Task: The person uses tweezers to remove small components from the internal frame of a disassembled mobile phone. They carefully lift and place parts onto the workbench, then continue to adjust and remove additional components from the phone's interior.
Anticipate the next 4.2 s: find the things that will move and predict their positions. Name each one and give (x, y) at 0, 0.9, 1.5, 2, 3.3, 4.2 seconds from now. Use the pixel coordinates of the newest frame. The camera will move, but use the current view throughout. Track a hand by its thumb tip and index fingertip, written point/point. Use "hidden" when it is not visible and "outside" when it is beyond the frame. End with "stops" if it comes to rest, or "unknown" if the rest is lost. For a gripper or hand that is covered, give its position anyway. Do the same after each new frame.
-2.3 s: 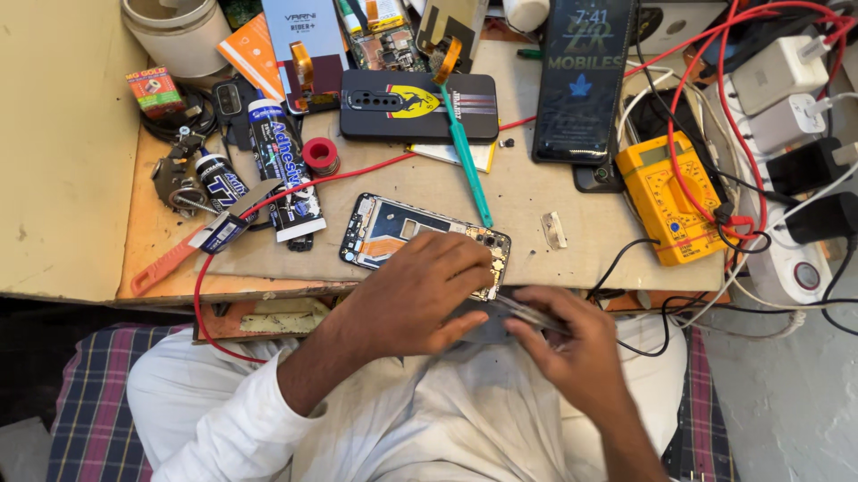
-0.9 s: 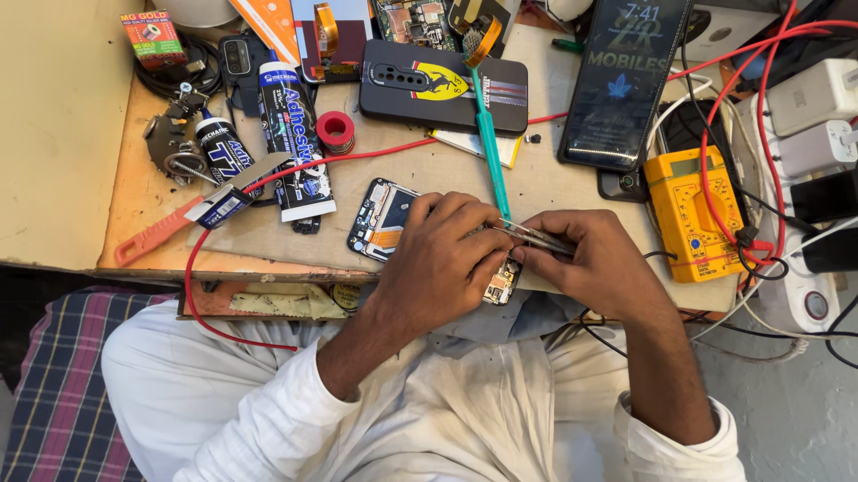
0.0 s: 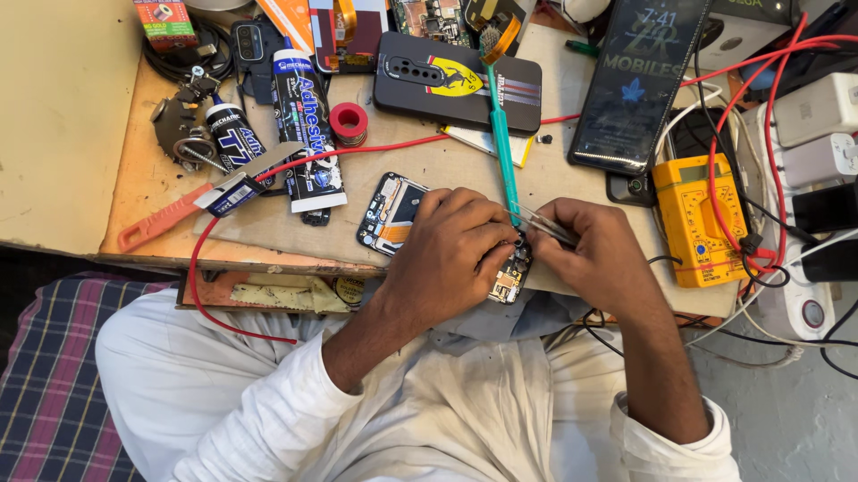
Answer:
disassembled phone frame with orange flex cable: (437, 236) (442, 235) (452, 235) (452, 235) (456, 344) (440, 345)
metal tweezers: (548, 225) (553, 206) (464, 107) (591, 290) (559, 285) (516, 338)
left hand: (510, 252)/(511, 239) (513, 251)/(512, 238) (495, 473)/(520, 431) outside/(549, 467) (422, 262)/(467, 229) (340, 258)/(420, 237)
right hand: (535, 240)/(535, 238) (532, 213)/(534, 209) (459, 119)/(466, 110) (579, 311)/(576, 269) (516, 277)/(496, 278) (503, 346)/(516, 325)

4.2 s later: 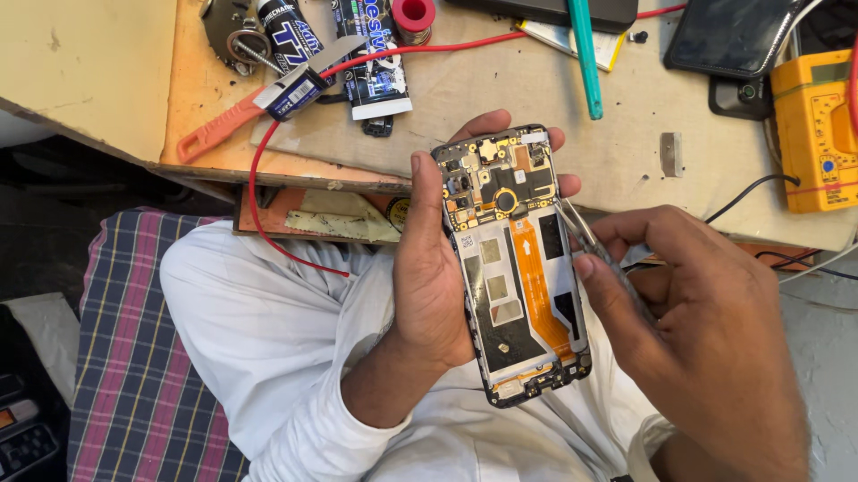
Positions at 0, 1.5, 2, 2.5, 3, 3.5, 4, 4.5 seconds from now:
metal tweezers: (601, 257) (603, 265) (603, 265) (601, 255) (569, 275) (556, 278) stops
left hand: (411, 160)/(499, 139) (427, 157)/(518, 145) (431, 157)/(524, 148) (441, 154)/(532, 152) (444, 157)/(522, 151) (441, 160)/(518, 155) (442, 160)/(518, 158) (449, 162)/(527, 160)
right hand: (586, 265)/(600, 244) (588, 269)/(594, 248) (586, 261)/(597, 244) (595, 262)/(600, 246) (557, 283)/(562, 261) (541, 284)/(547, 262) (534, 282)/(540, 256) (537, 280)/(543, 264)

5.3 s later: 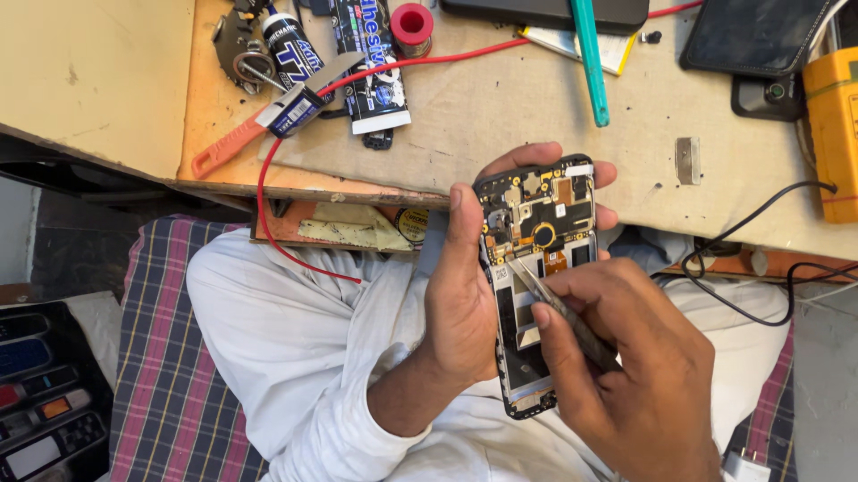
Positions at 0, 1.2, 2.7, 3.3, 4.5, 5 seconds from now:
disassembled phone frame with orange flex cable: (539, 285) (534, 304) (493, 270) (488, 267) (531, 292) (542, 302)
metal tweezers: (560, 311) (567, 207) outside (640, 101) (625, 217) (633, 245)
left hand: (448, 186)/(543, 174) (489, 197)/(553, 179) (422, 161)/(507, 140) (410, 159)/(506, 130) (455, 199)/(563, 165) (459, 225)/(580, 181)
right hand: (544, 307)/(553, 285) (555, 216)/(548, 179) outside (622, 118)/(631, 92) (592, 199)/(611, 195) (608, 214)/(629, 208)

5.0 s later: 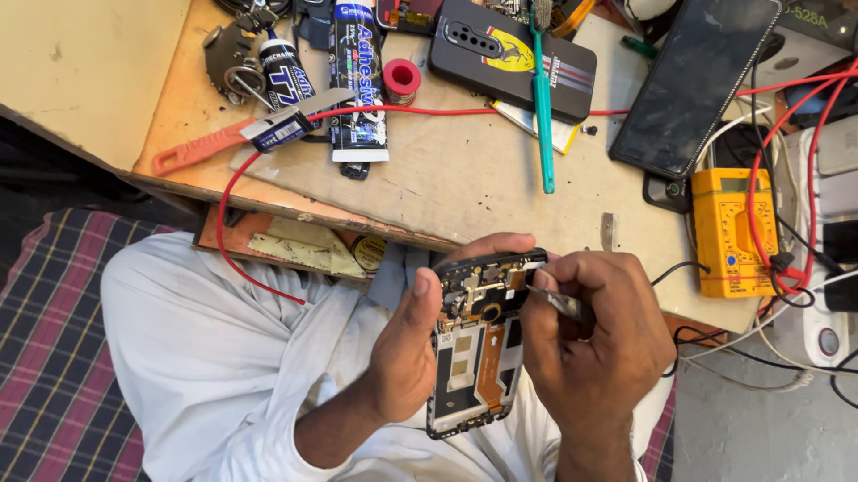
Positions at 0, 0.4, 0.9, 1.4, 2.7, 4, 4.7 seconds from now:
disassembled phone frame with orange flex cable: (484, 343) (485, 348) (486, 355) (482, 358) (483, 379) stops
metal tweezers: (560, 301) (589, 294) (582, 305) (585, 316) (637, 321) (593, 325) (589, 321)
left hand: (422, 266)/(524, 242) (420, 257)/(522, 242) (423, 250)/(528, 246) (424, 248)/(526, 250) (487, 309)/(527, 273) (420, 257)/(511, 280) (412, 248)/(505, 279)
right hand: (543, 273)/(560, 270) (559, 285)/(571, 277) (566, 303)/(574, 275) (570, 312)/(580, 287) (595, 332)/(604, 312) (571, 345)/(563, 327) (565, 338)/(563, 318)

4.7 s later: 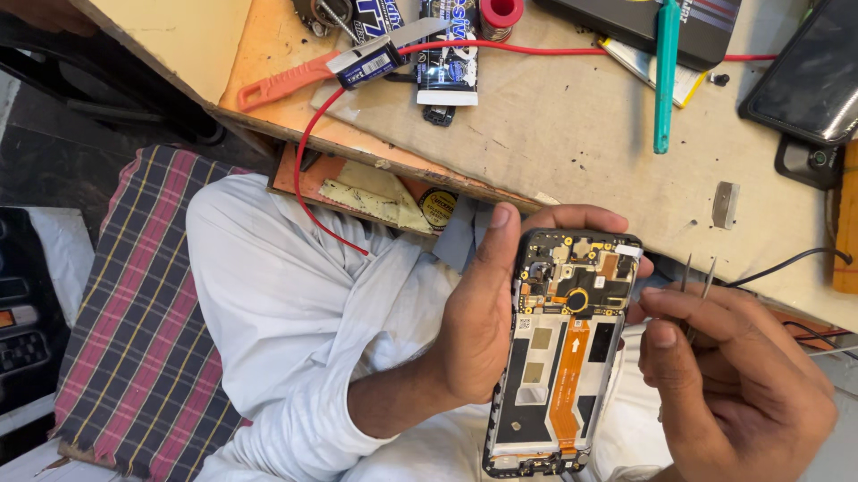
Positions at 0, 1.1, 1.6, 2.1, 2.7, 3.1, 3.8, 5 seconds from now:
metal tweezers: (692, 301) (607, 349) (610, 351) (606, 362) (617, 371) (612, 356) (582, 348) (581, 370)
left hand: (495, 203)/(598, 245) (495, 197)/(606, 219) (499, 194)/(610, 218) (490, 199)/(598, 228) (493, 202)/(608, 237) (495, 197)/(601, 222) (496, 198)/(596, 219) (490, 201)/(608, 223)
right hand: (659, 316)/(658, 295) (602, 362)/(604, 323) (608, 362)/(610, 333) (595, 356)/(604, 323) (601, 363)/(614, 332) (601, 357)/(608, 322) (572, 360)/(577, 326) (563, 356)/(582, 329)

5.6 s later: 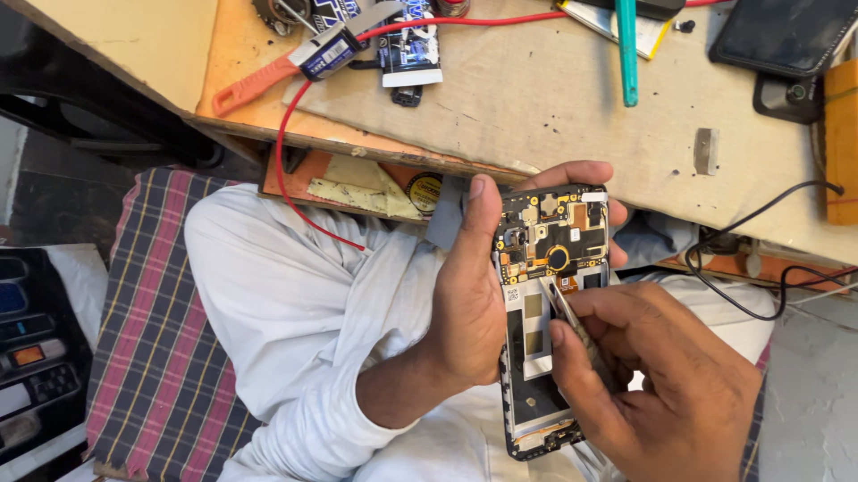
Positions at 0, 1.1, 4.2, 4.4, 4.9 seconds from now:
metal tweezers: (576, 328) (618, 302) hidden hidden (610, 333)
left hand: (466, 172)/(586, 191) (480, 185)/(595, 199) (538, 290)/(603, 204) (505, 222)/(599, 199) (476, 186)/(620, 196)
right hand: (558, 328)/(576, 306) (575, 279)/(601, 246) (733, 449)/(748, 421) (676, 422)/(688, 396) (560, 319)/(569, 284)

